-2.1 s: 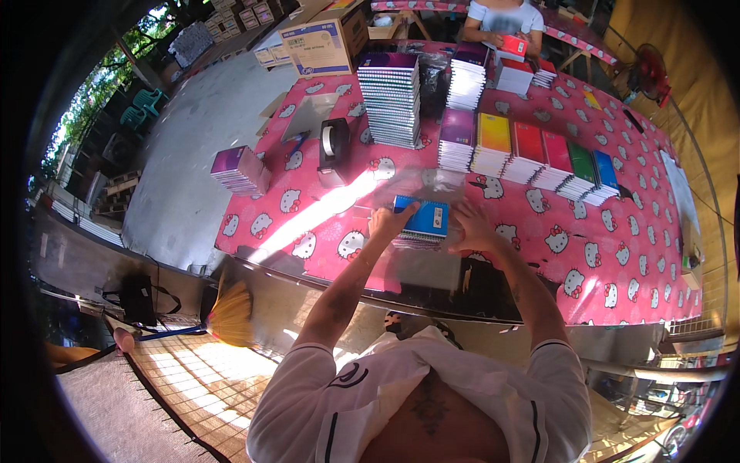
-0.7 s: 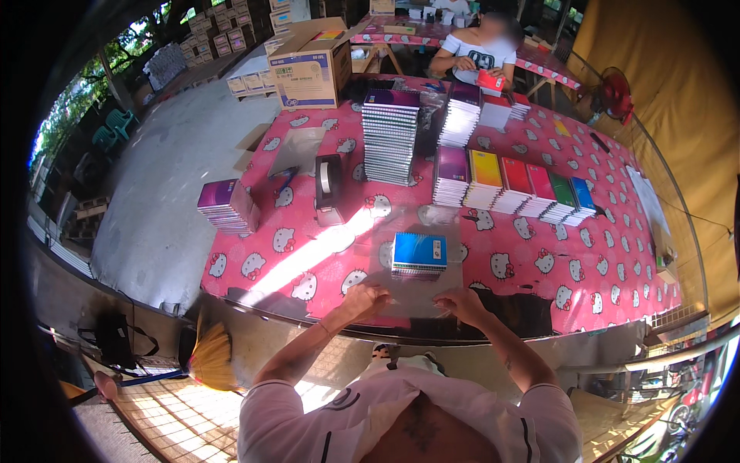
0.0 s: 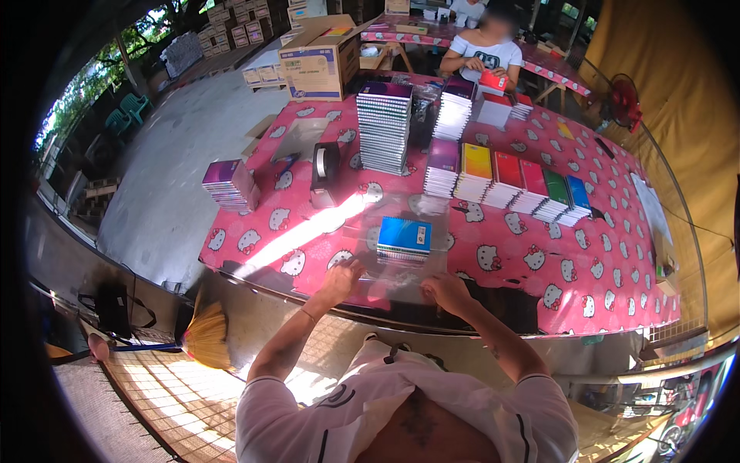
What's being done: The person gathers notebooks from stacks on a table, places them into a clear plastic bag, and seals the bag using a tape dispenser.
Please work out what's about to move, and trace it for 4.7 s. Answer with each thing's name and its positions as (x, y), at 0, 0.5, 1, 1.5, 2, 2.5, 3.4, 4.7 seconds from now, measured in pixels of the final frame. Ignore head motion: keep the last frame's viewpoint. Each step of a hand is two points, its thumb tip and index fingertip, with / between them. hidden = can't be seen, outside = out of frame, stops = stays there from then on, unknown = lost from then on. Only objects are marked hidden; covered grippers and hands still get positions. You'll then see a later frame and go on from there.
clear plastic bag: (395, 270) (400, 244) (406, 234) (408, 233) (407, 239) (399, 237) (407, 240) (407, 234)
left hand: (363, 271)/(362, 267) (372, 220)/(369, 224) (405, 206)/(406, 204) (410, 207)/(410, 201) (405, 241)/(409, 233) (399, 255)/(406, 233) (326, 190)/(324, 192) (402, 260)/(406, 242)
right hand: (425, 289)/(426, 282) (394, 271)/(396, 246) (390, 274)/(393, 248) (393, 271)/(394, 247) (388, 268)/(392, 246) (412, 250)/(424, 226) (414, 268)/(414, 247) (412, 217)/(412, 216)

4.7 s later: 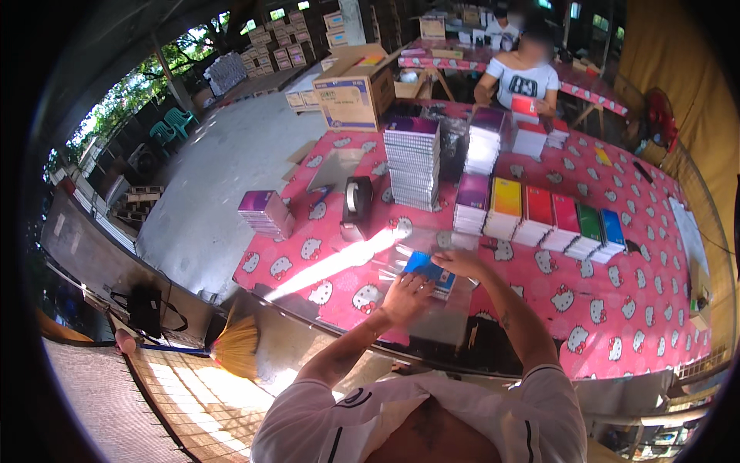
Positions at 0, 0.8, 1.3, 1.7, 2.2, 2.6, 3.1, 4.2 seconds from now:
bundle of spiral notebooks: (429, 275) (421, 281) (415, 281) (417, 286) (424, 278) (422, 290) stops
clear plastic bag: (425, 273) (417, 275) (409, 276) (409, 279) (423, 271) (423, 283) (425, 277) (421, 277)
left hand: (420, 299)/(424, 281) (342, 227)/(343, 226) (338, 236)/(341, 234) (365, 252)/(369, 242) (407, 259)/(411, 255) (432, 265)/(430, 232) (420, 267)/(423, 258) (413, 266)/(420, 251)
right hand: (431, 257)/(432, 254) (416, 282)/(417, 269) (410, 282)/(412, 264) (407, 281)/(410, 263) (440, 282)/(448, 262) (423, 301)/(420, 280) (432, 266)/(431, 245) (421, 254)/(417, 245)

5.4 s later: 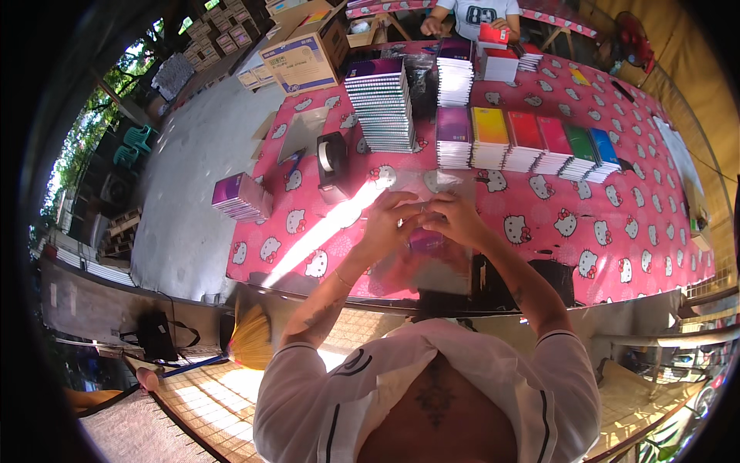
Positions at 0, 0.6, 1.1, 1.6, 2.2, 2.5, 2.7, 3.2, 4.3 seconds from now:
bundle of spiral notebooks: (425, 230) (428, 226) (419, 230) (426, 228) (422, 228) (429, 226) (439, 222) (435, 230) (412, 246)
clear plastic bag: (424, 223) (428, 218) (419, 223) (426, 223) (422, 224) (429, 229) (436, 225) (434, 225) (401, 233)
left hand: (418, 221)/(420, 204) (423, 214)/(414, 193) (336, 179)/(330, 178) (322, 195)/(319, 198) (424, 201)/(426, 204) (437, 233)/(430, 194) (435, 231)/(419, 205) (382, 203)/(384, 193) (387, 221)/(395, 211)
right hand: (429, 226)/(428, 214) (432, 213)/(431, 194) (431, 210)/(430, 196) (434, 211)/(434, 197) (432, 210)/(434, 190) (437, 254)/(429, 257) (434, 241)/(420, 239) (447, 213)/(448, 199) (402, 238)/(407, 222)

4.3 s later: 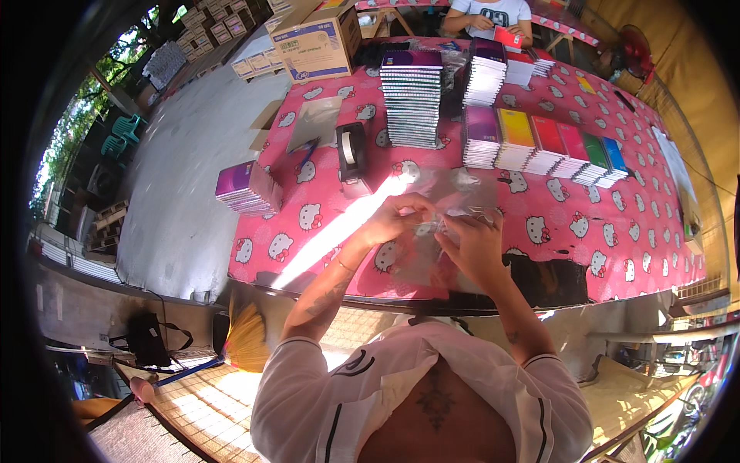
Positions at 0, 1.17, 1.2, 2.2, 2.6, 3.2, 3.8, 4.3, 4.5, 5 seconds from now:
bundle of spiral notebooks: (446, 245) (453, 246) (454, 245) (457, 253) (457, 252) (457, 242) (456, 241) (453, 240) (452, 241) (227, 168)
clear plastic bag: (437, 231) (456, 239) (456, 237) (459, 247) (459, 245) (457, 235) (456, 235) (454, 236) (452, 240) (226, 168)
left hand: (420, 219)/(429, 208) (465, 215)/(456, 174) (460, 213)/(448, 172) (459, 249)/(467, 229) (448, 248)/(453, 233) (379, 183)/(364, 172) (353, 184)/(347, 187) (441, 216)/(445, 212) (436, 244)/(428, 215) (220, 173)/(218, 191)
right hand: (440, 237)/(446, 221) (465, 249)/(464, 225) (469, 238)/(468, 216) (465, 247)/(463, 233) (466, 245)/(466, 237) (462, 228)/(465, 216) (464, 226)/(467, 213) (462, 225)/(466, 204) (468, 240)/(476, 211) (466, 238)/(465, 226)

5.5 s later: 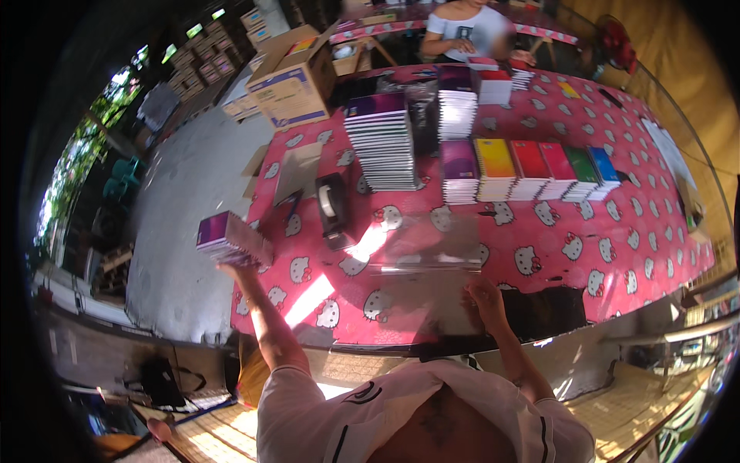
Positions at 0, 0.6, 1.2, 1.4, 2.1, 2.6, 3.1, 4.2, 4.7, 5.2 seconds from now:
blue notebook: (602, 163) (610, 169) (596, 260) (558, 275) (549, 259) (549, 259) (549, 259) (549, 259) (549, 259) hidden
yellow notebook: (494, 157) (494, 157) (494, 157) (494, 157) (563, 276) (566, 312) stops
green notebook: (580, 164) (580, 164) (580, 164) (580, 164) (580, 164) (575, 241) (553, 275) (553, 275) (553, 275) hidden
red notebook: (528, 159) (528, 159) (528, 159) (528, 159) (528, 159) (541, 158) (555, 306) stops
pink notebook: hidden hidden hidden hidden (573, 163) (573, 163) (575, 162) (572, 293) stops
yellow notebook: hidden hidden hidden hidden (552, 160) (552, 160) (552, 160) (586, 276) (602, 279) (602, 279)
red notebook: hidden hidden hidden hidden hidden hidden (542, 161) (542, 161) (542, 160) (560, 270)
purple notebook: (458, 159) (458, 159) (458, 159) (458, 159) (458, 159) (458, 159) (458, 159) (458, 159) (482, 161) (572, 253)
left hand: (219, 256)/(233, 233) (503, 221)/(499, 201) (576, 271)/(567, 254) (548, 281)/(537, 260) (553, 247)/(545, 245) (540, 187)/(547, 169) (559, 226)/(542, 225) (510, 208)/(509, 185) (480, 178)/(477, 168) (555, 283)/(562, 270)
right hand: (474, 290)/(472, 284) (613, 182)/(624, 170) (601, 249)/(591, 229) (570, 211)/(569, 187) (574, 226)/(577, 207) (583, 240)/(582, 233) (565, 189)/(563, 176) (577, 253)/(573, 247) (527, 191)/(529, 170) (568, 249)/(564, 240)

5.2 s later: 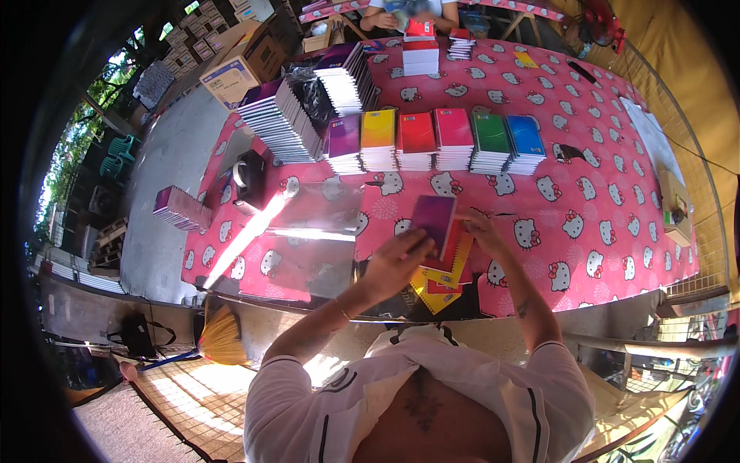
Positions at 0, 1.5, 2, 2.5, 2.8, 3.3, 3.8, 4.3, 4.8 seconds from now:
blue notebook: hidden hidden (449, 227) hidden hidden hidden hidden hidden (432, 249)
yellow notebook: (435, 295) (409, 294) hidden hidden hidden hidden hidden hidden hidden
red notebook: (447, 245) (410, 230) hidden hidden hidden hidden hidden hidden hidden
purple notebook: (431, 225) (419, 256) (435, 281) (421, 285) (419, 286) (418, 285) (418, 286) (417, 287) (412, 295)
stack of assorted notebooks: hidden (425, 254) (445, 252) (433, 257) (430, 262) (429, 262) (438, 268) (425, 268) (419, 273)
left hand: (416, 257)/(425, 243) (419, 246)/(422, 237) (425, 273)/(423, 232) (424, 281)/(419, 235) (424, 284)/(418, 238) (418, 288)/(411, 233) (436, 295)/(443, 241) (448, 254)/(447, 247) (448, 245)/(449, 236)
right hand: (469, 224)/(465, 213) (422, 250)/(438, 225) (430, 280)/(468, 231) (420, 279)/(458, 237) (414, 283)/(442, 246) (412, 282)/(439, 250) (417, 279)/(439, 253) (415, 283)/(457, 244) (416, 289)/(437, 262)

